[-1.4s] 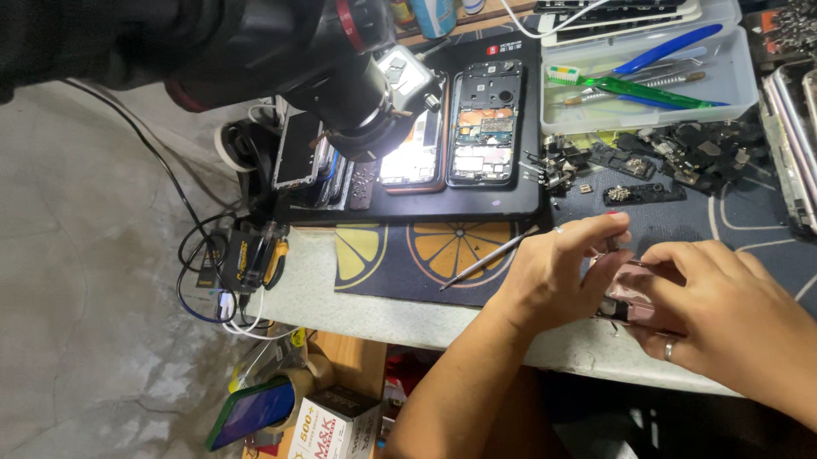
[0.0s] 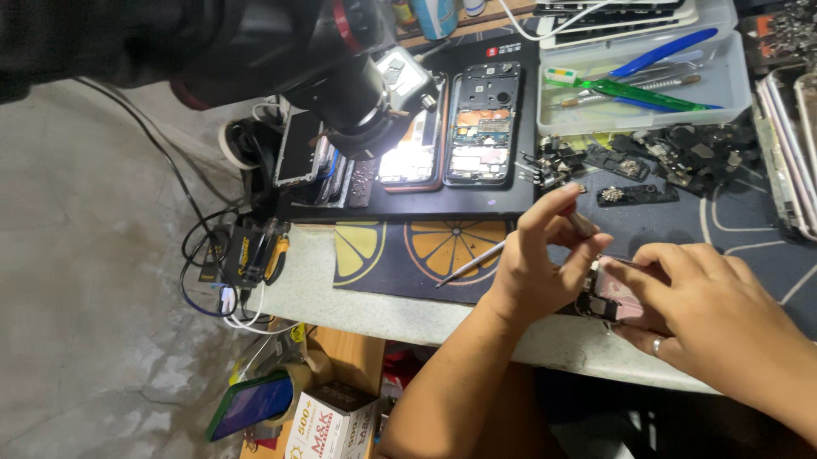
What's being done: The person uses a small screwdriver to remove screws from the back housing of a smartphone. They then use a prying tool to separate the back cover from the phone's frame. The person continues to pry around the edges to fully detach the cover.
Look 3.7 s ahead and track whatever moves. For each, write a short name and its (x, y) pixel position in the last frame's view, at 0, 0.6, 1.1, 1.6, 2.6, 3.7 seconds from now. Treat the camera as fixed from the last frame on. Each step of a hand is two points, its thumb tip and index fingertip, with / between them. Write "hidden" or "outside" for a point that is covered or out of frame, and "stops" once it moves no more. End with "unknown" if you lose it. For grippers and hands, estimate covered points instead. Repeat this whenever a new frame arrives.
small metal screwdriver: (582, 226) (599, 237) (608, 244) (615, 247) (611, 240) (548, 213)
pink phone back housing: (651, 302) (657, 301) (658, 302) (659, 301) (659, 304) (669, 305)
left hand: (605, 238)/(569, 187) (616, 249)/(595, 205) (619, 251)/(608, 210) (620, 254)/(624, 212) (615, 253)/(617, 204) (584, 223)/(520, 189)
right hand: (624, 337)/(614, 269) (632, 337)/(622, 276) (631, 338)/(625, 278) (634, 336)/(627, 277) (634, 338)/(624, 279) (643, 246)/(647, 231)

